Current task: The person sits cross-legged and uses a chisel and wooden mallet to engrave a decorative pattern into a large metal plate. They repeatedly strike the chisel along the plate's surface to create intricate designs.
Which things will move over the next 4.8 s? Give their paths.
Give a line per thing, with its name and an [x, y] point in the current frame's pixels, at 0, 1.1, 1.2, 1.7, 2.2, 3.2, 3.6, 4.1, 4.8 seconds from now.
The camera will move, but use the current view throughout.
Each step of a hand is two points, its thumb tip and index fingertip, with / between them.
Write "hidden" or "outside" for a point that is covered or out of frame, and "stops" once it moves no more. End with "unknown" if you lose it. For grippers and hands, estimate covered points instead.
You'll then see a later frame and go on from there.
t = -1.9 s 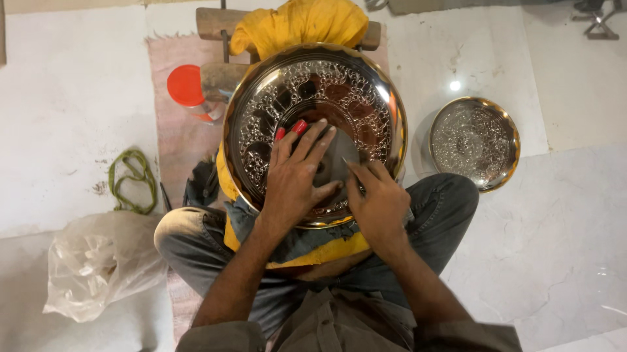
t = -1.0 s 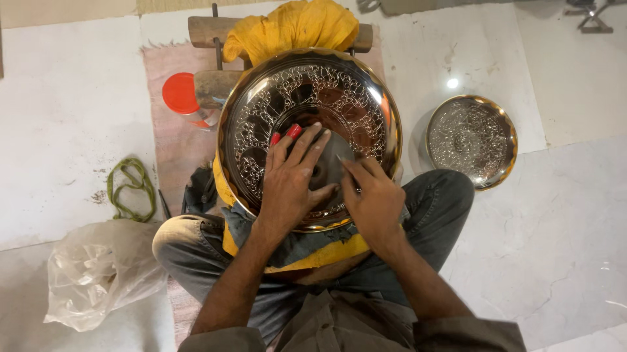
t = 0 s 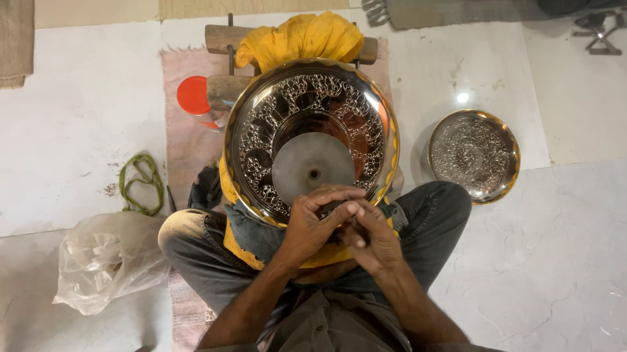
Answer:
grey round disc: [313, 173] [313, 185] [315, 187] [434, 132] [390, 121] hidden hidden hidden hidden
small metal chisel: [355, 223] [351, 193] [362, 192] hidden hidden [197, 212] [177, 166] [234, 93] [228, 176]
wooden mallet stick: hidden hidden hidden hidden hidden hidden [423, 148] [423, 144] [407, 77]
left hand: [355, 207]/[361, 194] [289, 183]/[280, 172] [297, 191]/[292, 185] [278, 190]/[275, 172] [318, 236]/[296, 236] [217, 220]/[220, 207] [186, 167]/[193, 175] [251, 98]/[238, 87] [233, 168]/[234, 178]
right hand: [360, 210]/[351, 202] [335, 199]/[359, 161] [344, 200]/[364, 165] [463, 128]/[463, 136] [426, 122]/[420, 120] [352, 167]/[354, 143] [422, 160]/[437, 157] [394, 176]/[401, 172] [388, 111]/[400, 115]

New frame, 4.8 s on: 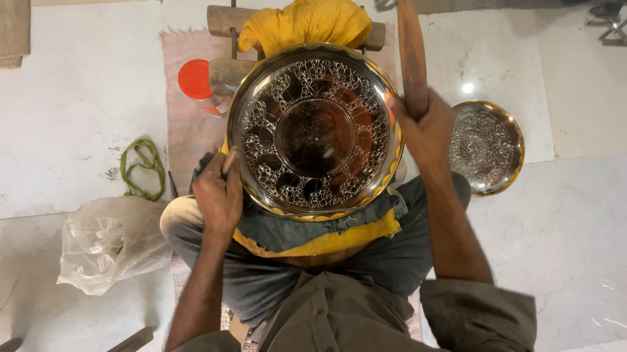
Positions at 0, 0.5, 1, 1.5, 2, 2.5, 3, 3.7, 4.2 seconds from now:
small metal chisel: [229, 162] [225, 154] [299, 168] [297, 142] [323, 150] [318, 140] [329, 148] stops
wooden mallet stick: [413, 65] [421, 108] [432, 148] [396, 161] [371, 142] [382, 135] [388, 144] [378, 132] [387, 126]
left hand: [234, 155]/[235, 165] [226, 150]/[219, 152] [302, 157]/[299, 159] [308, 151]/[304, 131] [334, 162]/[331, 144] [325, 154]/[324, 146] [334, 163]/[335, 146] [333, 161]/[330, 151] [332, 159]/[330, 136]
right hand: [392, 100]/[405, 105] [398, 140]/[405, 138] [428, 183]/[422, 168] [398, 191]/[396, 179] [340, 183]/[351, 161] [373, 171]/[380, 163] [419, 168]/[411, 136] [421, 156]/[401, 127] [433, 145]/[410, 116]

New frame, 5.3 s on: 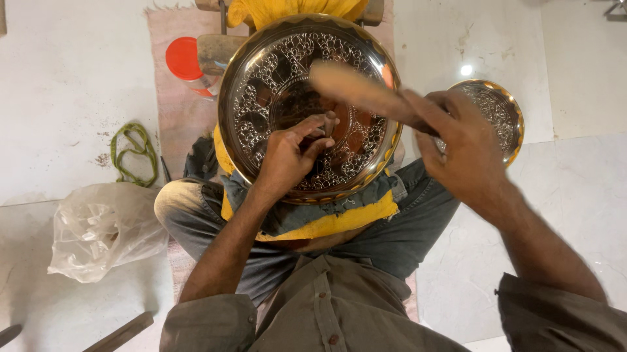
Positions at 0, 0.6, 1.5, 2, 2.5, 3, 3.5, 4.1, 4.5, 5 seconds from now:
small metal chisel: [329, 126] [331, 126] [333, 127] [334, 128] [335, 130] [336, 132] [335, 133] [335, 136] stops
wooden mallet stick: [382, 100] [384, 102] [396, 103] [410, 104] [405, 121] [393, 128] [393, 130] [393, 139] [393, 143] [395, 145]
left hand: [330, 144]/[331, 116] [333, 143]/[331, 115] [331, 145]/[336, 116] [330, 146]/[337, 116] [329, 148]/[336, 124] [328, 148]/[339, 121] [327, 150]/[338, 124] [328, 152]/[342, 128] [328, 154]/[340, 131] [328, 154]/[338, 132]
right hand: [417, 130]/[403, 93] [425, 134]/[414, 93] [427, 138]/[425, 96] [425, 145]/[430, 101] [427, 152]/[426, 117] [426, 157]/[420, 123] [421, 161]/[424, 127] [419, 169]/[418, 137] [416, 176]/[416, 142] [416, 179]/[419, 145]

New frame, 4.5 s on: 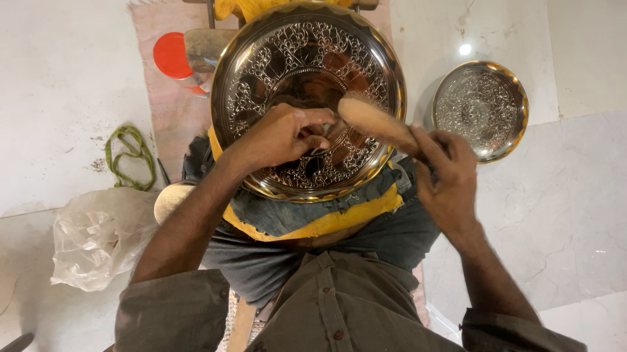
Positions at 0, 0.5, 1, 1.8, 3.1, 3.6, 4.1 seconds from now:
wooden mallet stick: [394, 132] [396, 134] [415, 125] [393, 135] [396, 141] [402, 142] [419, 138]
right hand: [418, 164]/[417, 130] [418, 167]/[420, 132] [414, 164]/[429, 132] [419, 170]/[419, 137] [418, 176]/[418, 144] [414, 174]/[425, 143] [409, 172]/[424, 146]

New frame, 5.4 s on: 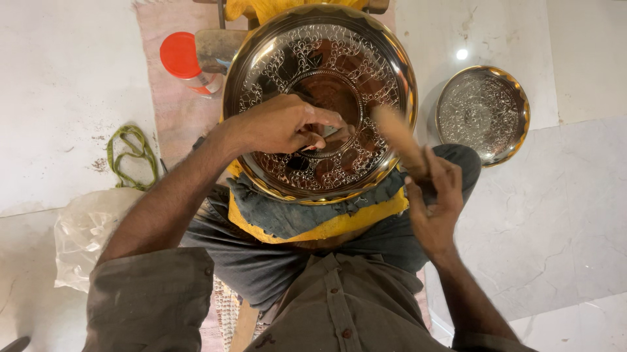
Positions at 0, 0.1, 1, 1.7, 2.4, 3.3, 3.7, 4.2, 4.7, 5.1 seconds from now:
wooden mallet stick: [407, 149] [423, 147] [424, 150] [394, 155] [395, 159] [400, 158] [395, 158] [398, 155] [419, 151] [395, 153]
right hand: [409, 181]/[427, 149] [408, 179]/[424, 159] [410, 180]/[426, 158] [408, 186]/[414, 159] [411, 188]/[417, 162] [409, 188]/[422, 160] [410, 191]/[416, 163] [406, 186]/[420, 156] [406, 183]/[424, 157] [408, 187]/[418, 155]

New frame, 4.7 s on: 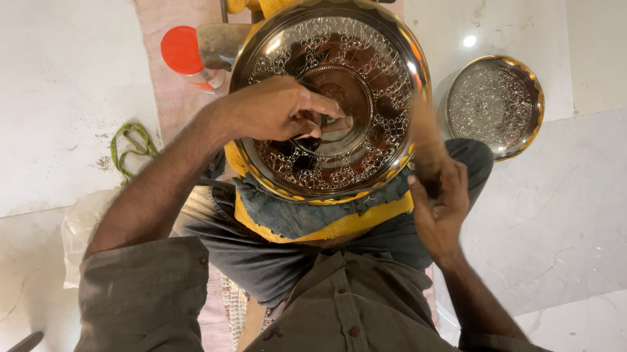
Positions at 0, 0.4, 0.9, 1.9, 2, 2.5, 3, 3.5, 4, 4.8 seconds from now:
large engraved metal plate: [331, 101] [331, 101] [331, 101] [317, 97] stops
small metal chisel: [336, 125] [334, 125] [295, 56] [295, 145] [296, 135] [331, 114] [335, 113] stops
wooden mallet stick: [427, 145] [402, 146] [450, 131] [393, 1] [426, 14] [418, 91] [397, 82] [389, 89] [396, 77] [397, 97]
left hand: [315, 134]/[344, 113] [314, 134]/[341, 115] [296, 63]/[301, 62] [305, 153]/[293, 131] [305, 144]/[297, 126] [335, 131]/[337, 103] [337, 131]/[341, 101] [335, 129]/[336, 97] [339, 130]/[340, 99] [339, 133]/[340, 102]
right hand: [413, 178]/[432, 151] [415, 181]/[426, 148] [421, 159]/[433, 149] [377, 12]/outside [400, 39]/[428, 10] [448, 138]/[454, 81] [445, 117]/[431, 71] [448, 111]/[417, 77] [445, 115]/[434, 66] [452, 121]/[425, 82]

